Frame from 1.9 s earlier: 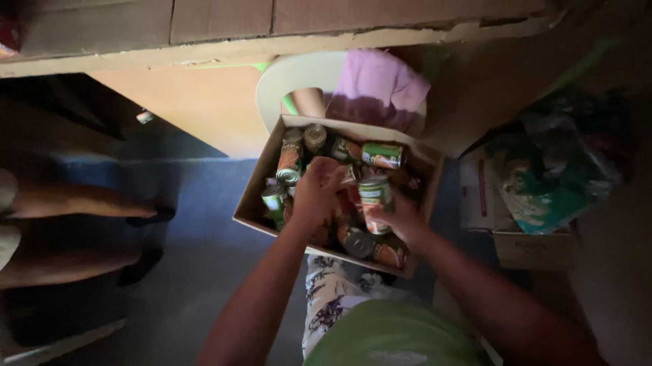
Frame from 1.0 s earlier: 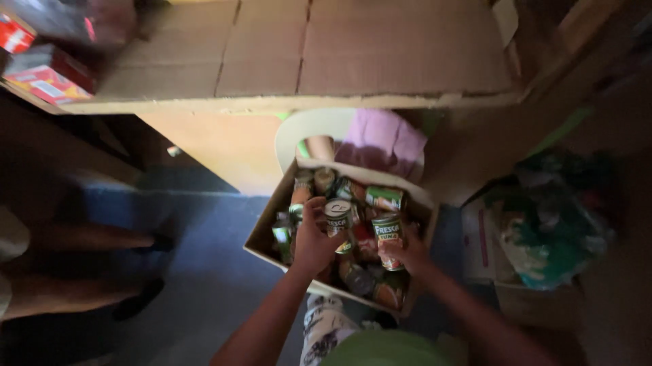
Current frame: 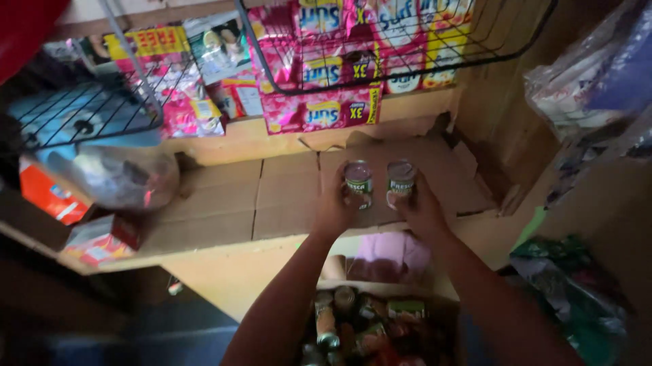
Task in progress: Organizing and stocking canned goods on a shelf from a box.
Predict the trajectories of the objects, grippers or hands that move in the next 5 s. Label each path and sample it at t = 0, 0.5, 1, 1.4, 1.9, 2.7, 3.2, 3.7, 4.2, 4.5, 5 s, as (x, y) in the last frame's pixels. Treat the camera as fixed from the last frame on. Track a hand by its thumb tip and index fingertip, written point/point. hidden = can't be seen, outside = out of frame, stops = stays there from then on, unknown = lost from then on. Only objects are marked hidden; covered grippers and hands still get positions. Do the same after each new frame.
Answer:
green Fresca tuna can: (400, 183) (408, 153) (362, 151) (372, 154) stops
green Fresca tuna can: (358, 183) (356, 180) (357, 190) (359, 189) (374, 191) stops
green Fresca tuna can: hidden hidden hidden hidden hidden hidden (357, 334) (409, 250) (417, 175) (418, 179) (415, 185)
green Fresca tuna can: hidden hidden hidden hidden hidden hidden (383, 327) (449, 242) (457, 169) (450, 175) (428, 144)
left hand: (360, 198)/(346, 163) (359, 199)/(347, 175) (365, 202)/(349, 180) (370, 196)/(354, 176) (361, 229)/(357, 211) (337, 327)/(324, 320) (358, 350)/(355, 335) (431, 275)/(401, 240) (426, 195)/(402, 165) (418, 202)/(398, 168) (419, 199)/(402, 172)
right hand: (391, 196)/(403, 167) (398, 167)/(412, 149) (356, 174)/(374, 143) (362, 180)/(376, 154) (386, 198)/(391, 180) (374, 329)/(367, 311) (381, 340)/(382, 316) (452, 247)/(457, 255) (443, 183)/(450, 173) (440, 187)/(452, 172) (417, 166)/(432, 133)

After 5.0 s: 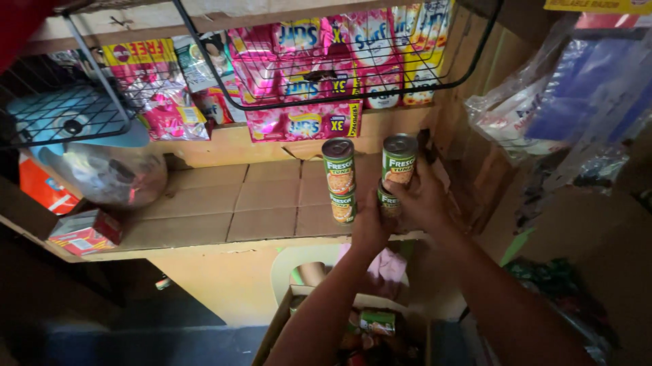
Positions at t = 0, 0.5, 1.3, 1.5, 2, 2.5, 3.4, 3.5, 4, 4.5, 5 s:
green Fresca tuna can: (339, 166) (339, 166) (334, 178) (336, 198) (325, 151) outside outside outside outside outside outside
green Fresca tuna can: (343, 207) (343, 207) (337, 217) (339, 240) (324, 232) outside outside outside outside outside outside
green Fresca tuna can: (389, 201) (385, 212) (364, 223) (366, 241) (379, 213) outside outside outside outside outside outside
green Fresca tuna can: (398, 162) (389, 166) (368, 179) (372, 193) (409, 128) outside outside outside outside outside outside
left hand: (392, 216)/(377, 188) (384, 224)/(366, 194) (346, 201)/(329, 185) (348, 225)/(330, 210) (340, 196)/(318, 156) outside outside outside outside outside outside
right hand: (386, 183)/(403, 151) (380, 198)/(393, 171) (356, 212)/(371, 192) (360, 227)/(368, 202) (383, 194)/(395, 161) outside outside outside outside outside outside

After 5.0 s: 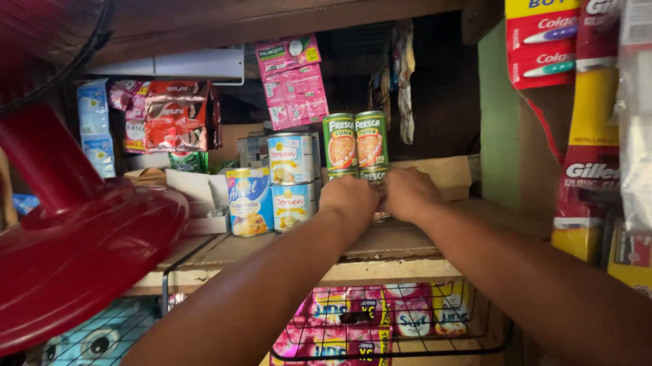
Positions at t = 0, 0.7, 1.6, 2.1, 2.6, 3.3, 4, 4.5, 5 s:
green Fresca tuna can: (340, 142) (332, 146) (336, 143) (336, 142) (337, 136) (352, 149) hidden hidden hidden
green Fresca tuna can: (375, 190) (369, 193) (371, 189) (368, 186) (369, 176) (380, 181) hidden hidden hidden
left hand: (365, 205)/(363, 204) (356, 198)/(358, 195) (356, 206)/(351, 205) (357, 207)/(353, 204) (365, 201)/(362, 200) (363, 223)/(366, 215) outside outside outside
right hand: (376, 205)/(393, 192) (381, 219)/(383, 198) (374, 220)/(369, 196) (372, 217)/(375, 202) (371, 216)/(369, 206) (375, 223)/(390, 213) outside outside outside

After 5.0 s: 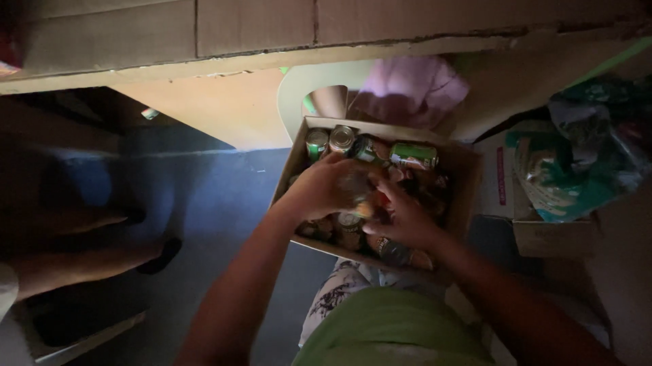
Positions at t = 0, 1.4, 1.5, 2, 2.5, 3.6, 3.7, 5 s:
green Fresca tuna can: (351, 190) (375, 36) (376, 17) outside (387, 12) hidden hidden (400, 16)
green Fresca tuna can: (376, 206) (469, 39) (479, 7) outside outside hidden hidden outside
left hand: (354, 208)/(366, 166) (382, 58)/outside (385, 41)/outside (386, 38)/outside (390, 36)/outside (354, 182)/(358, 171) (329, 228)/(327, 210) (329, 148)/(321, 96)
right hand: (367, 228)/(373, 182) (429, 78)/(458, 34) (432, 50)/(466, 5) outside outside (363, 205)/(366, 182) (355, 237)/(354, 209) (391, 132)/(397, 75)

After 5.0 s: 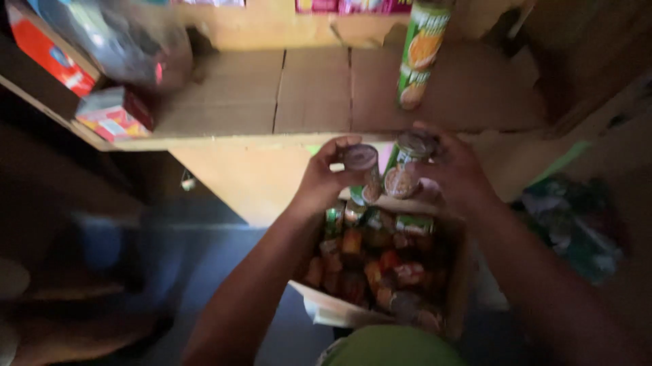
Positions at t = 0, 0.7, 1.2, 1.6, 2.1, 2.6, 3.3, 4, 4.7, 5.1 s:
green Fresca tuna can: (413, 86) (413, 86) (413, 86) (413, 86) (408, 98) (394, 109) (427, 168) hidden hidden outside
green Fresca tuna can: (426, 34) (426, 34) (426, 34) (426, 34) (421, 47) (403, 56) (447, 92) hidden hidden hidden
green Fresca tuna can: (362, 173) (343, 107) (346, 103) (345, 112) (346, 117) (362, 118) (380, 171) outside outside outside
green Fresca tuna can: (406, 165) (377, 111) (387, 75) (348, 52) (347, 63) (365, 63) (393, 96) hidden hidden hidden
left hand: (363, 178)/(359, 142) (347, 112)/(328, 66) (351, 123)/(340, 89) (353, 122)/(342, 84) (352, 120)/(337, 84) (371, 121)/(347, 86) (388, 173)/(375, 118) unknown
right hand: (413, 167)/(415, 129) (379, 123)/(390, 73) (371, 104)/(387, 68) (343, 82)/(358, 29) (404, 107)/(428, 84) (383, 101)/(394, 83) (420, 145)/(427, 118) unknown

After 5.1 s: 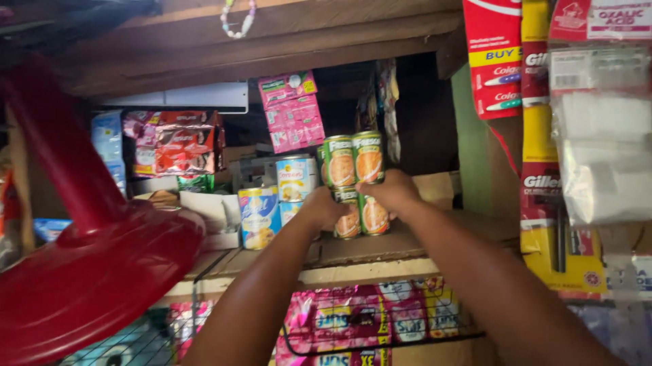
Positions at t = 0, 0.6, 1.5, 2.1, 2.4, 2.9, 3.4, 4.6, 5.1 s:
green Fresca tuna can: (374, 210) (367, 210) (363, 210) (359, 209) (359, 209) (358, 208) hidden hidden hidden
green Fresca tuna can: (369, 158) (359, 160) (353, 161) (351, 160) (352, 161) (353, 159) (357, 162) hidden hidden
green Fresca tuna can: (345, 212) (337, 213) (335, 213) (331, 203) (330, 203) (330, 197) hidden hidden hidden
green Fresca tuna can: (340, 162) (332, 165) (328, 165) (325, 165) (325, 165) (326, 164) (331, 167) hidden hidden
left hand: (353, 210)/(339, 205) (347, 211)/(322, 205) (340, 212)/(321, 192) (335, 216)/(331, 213) (338, 217)/(334, 214) (337, 210)/(335, 209) (352, 210)/(352, 195) outside outside
right hand: (357, 187)/(371, 190) (358, 206)/(359, 191) (353, 210)/(379, 180) (350, 211)/(366, 206) (354, 216)/(366, 206) (360, 217)/(366, 206) (359, 207)/(363, 196) outside outside

